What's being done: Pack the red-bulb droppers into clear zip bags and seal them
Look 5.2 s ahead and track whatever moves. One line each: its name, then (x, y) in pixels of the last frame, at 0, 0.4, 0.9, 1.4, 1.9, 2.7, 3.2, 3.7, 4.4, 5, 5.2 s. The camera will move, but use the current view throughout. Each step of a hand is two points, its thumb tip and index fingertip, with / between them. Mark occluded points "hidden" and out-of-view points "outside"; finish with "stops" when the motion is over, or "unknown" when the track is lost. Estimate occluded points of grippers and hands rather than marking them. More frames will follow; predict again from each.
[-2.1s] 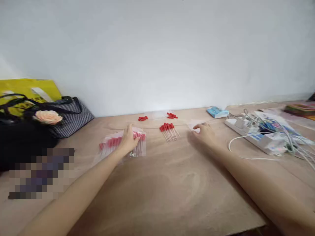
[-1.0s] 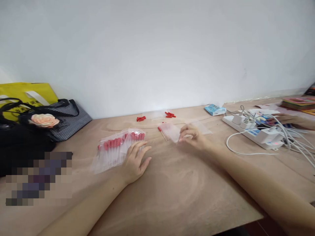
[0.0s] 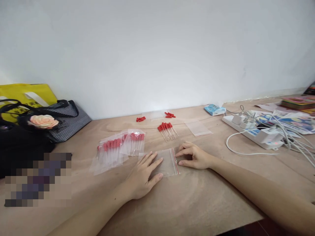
red-bulb dropper: (173, 129) (173, 129) (173, 129) (172, 129) (175, 127) (172, 150) (166, 162) stops
red-bulb dropper: hidden hidden hidden hidden hidden (172, 129) (172, 129) (173, 136) (174, 148) (165, 160) (165, 160)
left hand: (162, 175)/(163, 160) (161, 176)/(163, 160) (153, 174)/(160, 161) stops
right hand: (180, 166)/(174, 158) (182, 183)/(170, 170) (185, 176)/(179, 173) (172, 127)/(174, 128) (172, 125)/(175, 121) (178, 147)/(180, 145) (178, 141)/(178, 143) unknown

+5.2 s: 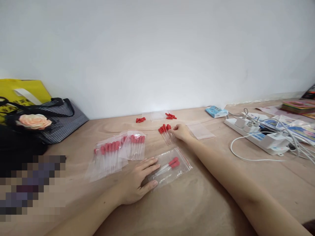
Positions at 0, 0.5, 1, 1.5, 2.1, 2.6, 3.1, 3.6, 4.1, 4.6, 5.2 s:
red-bulb dropper: (171, 131) (178, 127) (192, 140) (175, 153) (169, 161) (167, 162) (167, 162) (167, 162) hidden hidden hidden
red-bulb dropper: hidden hidden (173, 132) (173, 132) (173, 132) (173, 132) (180, 136) (189, 142) (179, 150) (172, 155) (168, 160)
right hand: (171, 131)/(173, 133) (176, 126)/(178, 130) (188, 141)/(195, 133) (181, 148)/(183, 146) (176, 156)/(175, 159) (172, 133)/(175, 132) unknown

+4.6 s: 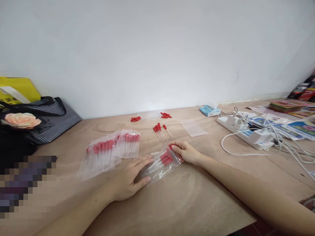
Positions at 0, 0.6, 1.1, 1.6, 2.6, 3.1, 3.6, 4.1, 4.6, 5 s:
clear zip bag: (161, 164) (162, 164) (162, 164) (161, 164) (162, 164) (161, 165) (160, 165) (160, 165) (156, 170) (136, 167)
red-bulb dropper: (165, 153) (162, 158) (159, 159) (159, 159) hidden hidden hidden hidden hidden hidden
red-bulb dropper: (167, 130) (167, 130) (167, 130) (173, 130) (166, 153) (161, 157) (158, 158) (157, 158) hidden hidden
left hand: (150, 178)/(155, 161) (150, 178)/(153, 160) (149, 179)/(157, 164) (149, 180)/(155, 167) (150, 179)/(155, 162) (150, 179)/(156, 162) (150, 179)/(157, 162) (148, 172)/(154, 163) (168, 158)/(165, 145) (146, 148)/(140, 141)
right hand: (168, 148)/(169, 148) (167, 149)/(168, 153) (172, 134)/(172, 134) (174, 130)/(174, 123) (171, 151)/(173, 147) (168, 152)/(170, 151) (167, 152)/(169, 151) (172, 146)/(176, 154) (167, 156)/(172, 154) (178, 141)/(179, 139)

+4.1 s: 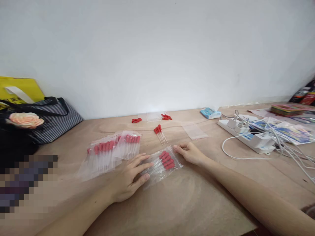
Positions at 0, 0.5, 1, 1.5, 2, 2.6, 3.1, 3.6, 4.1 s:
clear zip bag: (160, 167) (155, 172) (136, 168) (117, 153) (120, 152) stops
clear zip bag: (194, 132) (194, 132) (194, 132) (193, 130) (179, 128) (152, 168) (149, 161) (152, 154) (153, 154)
red-bulb dropper: hidden hidden hidden hidden (161, 132) (161, 132) (164, 131) (181, 141) (181, 142)
left hand: (148, 174)/(154, 164) (168, 160)/(166, 147) (146, 149)/(141, 142) (120, 137)/(113, 129) (140, 166)/(144, 159) (153, 192)/(163, 173) (152, 187)/(158, 166) (156, 174)/(160, 160) (155, 175)/(160, 162)
right hand: (173, 148)/(176, 156) (168, 158)/(172, 156) (179, 143)/(179, 141) (193, 137)/(196, 136) (183, 147)/(178, 148) (160, 149)/(162, 148) (161, 133)/(160, 129) (175, 137)/(174, 136) (181, 134)/(178, 132)

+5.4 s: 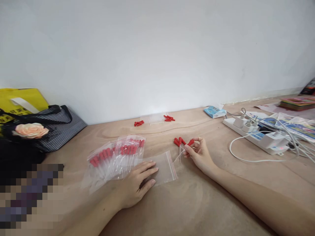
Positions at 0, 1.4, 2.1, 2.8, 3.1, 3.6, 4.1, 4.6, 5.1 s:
red-bulb dropper: (185, 149) (163, 178) (166, 176) (164, 183) stops
red-bulb dropper: (185, 146) (185, 146) (185, 146) (189, 146) (189, 145) (187, 150) (171, 166) (165, 175) (161, 173)
left hand: (153, 181)/(159, 170) (162, 181)/(166, 170) (150, 191)/(155, 173) (150, 190)/(158, 181) (150, 191)/(158, 181) (150, 190)/(158, 181) (153, 189)/(156, 166) (151, 188)/(155, 167) (149, 186)/(156, 171)
right hand: (186, 145)/(194, 141) (174, 171)/(176, 178) (175, 168)/(176, 170) (179, 139)/(182, 138) (178, 137)/(180, 139) (191, 137)/(194, 142) (176, 159)/(181, 158) (173, 172)/(172, 168) (177, 160)/(174, 159)

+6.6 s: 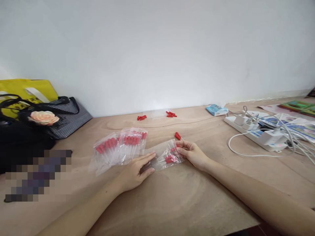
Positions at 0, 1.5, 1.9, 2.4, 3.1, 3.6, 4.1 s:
red-bulb dropper: (171, 150) (163, 158) hidden hidden hidden hidden hidden
red-bulb dropper: (181, 140) (186, 138) (170, 146) (164, 152) (164, 156) stops
red-bulb dropper: (180, 140) (180, 140) (180, 140) (180, 140) (180, 140) (194, 133) (186, 138)
left hand: (153, 169)/(157, 155) (153, 169)/(159, 159) (152, 170)/(158, 156) (153, 169)/(159, 157) (153, 173)/(161, 162) (152, 168)/(159, 159) (153, 170)/(159, 159)
right hand: (175, 149)/(176, 145) (186, 134)/(189, 129) (175, 142)/(177, 140) (174, 148)/(168, 148) (185, 148)/(179, 143) (191, 133)/(198, 124) (186, 135)/(193, 133)

